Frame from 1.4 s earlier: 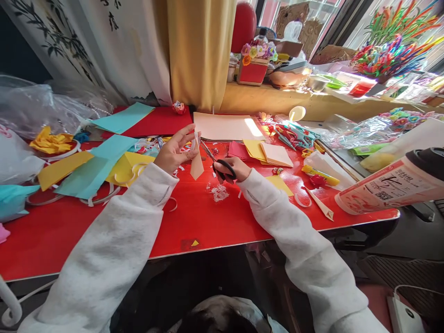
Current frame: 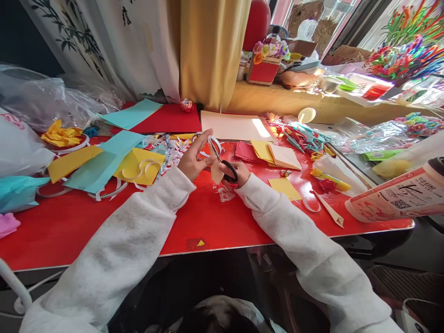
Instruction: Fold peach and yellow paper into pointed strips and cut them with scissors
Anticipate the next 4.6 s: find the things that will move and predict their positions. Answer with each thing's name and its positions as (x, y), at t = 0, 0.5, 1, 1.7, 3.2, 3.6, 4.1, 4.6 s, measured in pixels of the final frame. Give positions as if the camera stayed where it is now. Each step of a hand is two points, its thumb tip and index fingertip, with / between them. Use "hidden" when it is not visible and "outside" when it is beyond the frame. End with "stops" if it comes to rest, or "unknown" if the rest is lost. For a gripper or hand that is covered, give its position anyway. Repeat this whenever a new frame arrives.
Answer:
black-handled scissors: (223, 166) (223, 166) (224, 164) (224, 170) (222, 177) (223, 178) (225, 179) (229, 189)
pointed folded peach paper: (216, 170) (215, 169) (209, 168) (179, 169) (181, 171) (179, 175) (180, 178) (177, 184)
thin roll of white tape: (215, 147) (212, 146) (212, 145) (204, 155) (207, 157) (207, 163) (206, 163) (203, 171)
left hand: (220, 158)/(215, 129) (218, 157)/(212, 126) (213, 157)/(210, 124) (201, 159)/(208, 136) (204, 163)/(210, 134) (205, 170)/(212, 140) (204, 176)/(213, 143) (200, 188)/(217, 165)
right hand: (215, 164)/(222, 178) (215, 165)/(223, 177) (217, 164)/(226, 173) (219, 167)/(230, 181) (214, 176)/(218, 191) (218, 174)/(222, 191) (222, 175)/(226, 191) (225, 191)/(235, 198)

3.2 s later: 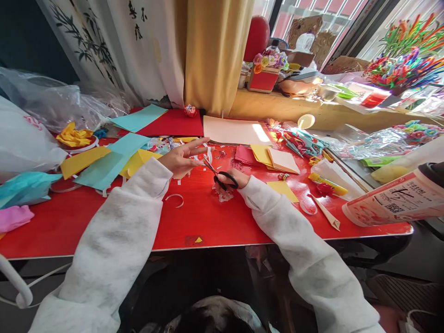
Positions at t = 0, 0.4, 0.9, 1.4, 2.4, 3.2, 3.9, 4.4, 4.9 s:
black-handled scissors: (220, 177) (221, 177) (224, 177) (227, 187) (224, 185) (211, 182) stops
pointed folded peach paper: (183, 171) (181, 175) (182, 177) (178, 182) hidden (210, 175) (211, 170) (210, 167) (210, 164)
thin roll of white tape: (207, 158) (208, 164) (207, 164) (204, 171) hidden (207, 161) stops
left hand: (204, 164)/(211, 137) (205, 171)/(213, 143) (205, 176)/(214, 146) (200, 187)/(217, 166) unknown
right hand: (213, 176)/(217, 191) (217, 174)/(221, 192) (221, 175)/(225, 191) (223, 190)/(234, 197) (220, 190)/(233, 193) (209, 175)/(212, 170) (211, 173)/(212, 170) (209, 173)/(212, 177) (208, 175)/(215, 179)

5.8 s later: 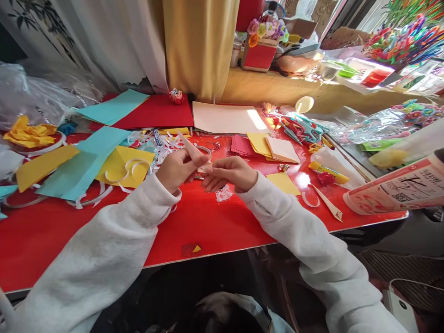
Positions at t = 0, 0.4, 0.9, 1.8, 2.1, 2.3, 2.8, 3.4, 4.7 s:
pointed folded peach paper: (197, 155) (200, 154) (213, 167) (212, 169) (208, 156) (248, 165) (225, 181) (218, 198) (210, 202)
curled white paper strip: hidden hidden hidden hidden (168, 134) (131, 117) (220, 180) (194, 163) (193, 206)
left hand: (211, 153)/(199, 165) (202, 152)/(189, 159) (207, 166)/(213, 166) (206, 167)/(209, 167) (137, 121)/(139, 120) (122, 110)/(124, 117) (222, 179)/(224, 179) (187, 152)/(183, 155) (185, 190)/(176, 193)
right hand: (202, 171)/(203, 177) (207, 173)/(201, 176) (213, 171)/(207, 173) (216, 173)/(209, 178) (222, 165)/(219, 171) (245, 166)/(237, 164) (224, 216)/(229, 174) (230, 216)/(225, 214) (217, 200)/(213, 192)

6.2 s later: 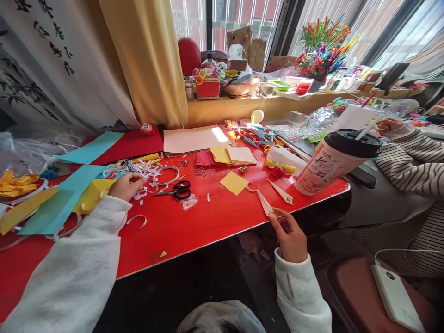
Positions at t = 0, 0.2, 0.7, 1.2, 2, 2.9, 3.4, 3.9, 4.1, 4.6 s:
pointed folded peach paper: (266, 206) (266, 206) (264, 207) (263, 203) (263, 196) (257, 195) (255, 199) (243, 197) (228, 204) (212, 217)
large yellow paper square: (220, 154) (220, 154) (223, 153) (223, 148) (186, 144) (170, 169) (172, 171) (174, 184) stops
curled white paper strip: (251, 190) (251, 190) (251, 190) (251, 190) (254, 191) hidden hidden (233, 211) hidden hidden
right hand: (271, 216)/(273, 210) (270, 214)/(274, 206) (269, 220)/(274, 221) (261, 222)/(258, 213) (264, 211)/(260, 208) (250, 198)/(261, 195) (251, 198)/(256, 193) (246, 198)/(248, 194) (230, 201)/(231, 196) (240, 205)/(237, 197)

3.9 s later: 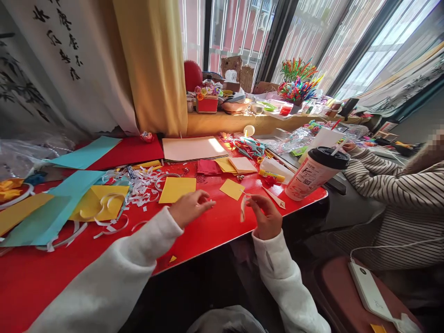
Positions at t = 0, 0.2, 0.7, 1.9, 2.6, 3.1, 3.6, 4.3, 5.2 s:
pointed folded peach paper: (246, 201) (233, 208) (219, 220) (264, 204) stops
large yellow paper square: (178, 190) (178, 190) (178, 190) (178, 190) (178, 190) (178, 190) (178, 190) (178, 175) (171, 209)
curled white paper strip: (242, 212) hidden hidden (262, 211) (273, 240) (234, 219) hidden hidden hidden
left hand: (211, 202)/(208, 198) (236, 205)/(233, 200) (226, 217)/(224, 205) (263, 195)/(262, 194) (281, 229)/(286, 221) (229, 216)/(233, 217) (168, 190)/(164, 178) (153, 181)/(166, 172) (170, 181)/(169, 180)
right hand: (251, 201)/(252, 197) (238, 203)/(238, 199) (247, 207)/(244, 200) (275, 222)/(269, 211) (286, 226)/(285, 217) (270, 238)/(274, 220) (233, 206)/(226, 193) (188, 158)/(183, 168) (166, 186)/(169, 189)

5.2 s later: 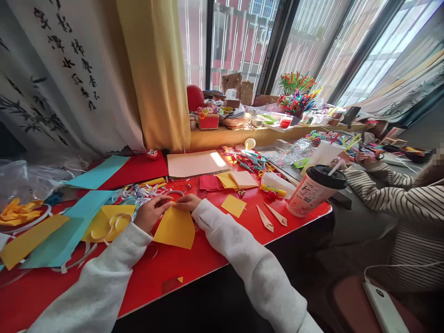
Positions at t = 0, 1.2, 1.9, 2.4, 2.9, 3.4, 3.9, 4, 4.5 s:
large yellow paper square: (176, 227) (175, 232) (186, 234) (190, 235) (183, 239) (182, 238) (179, 247) stops
left hand: (174, 202)/(173, 199) (173, 208)/(175, 205) (171, 216)/(173, 214) (173, 218)/(173, 221) (173, 216)/(171, 220) (174, 216)/(172, 217) (173, 222)/(169, 223) (174, 222)/(169, 224) (174, 227)/(169, 227)
right hand: (170, 205)/(173, 208) (174, 208)/(173, 211) (174, 215)/(175, 215) (174, 217)/(176, 218) (175, 218)/(175, 219) (174, 215)/(174, 217) (173, 225)/(178, 225) (173, 226)/(177, 226) (175, 229)/(180, 228)

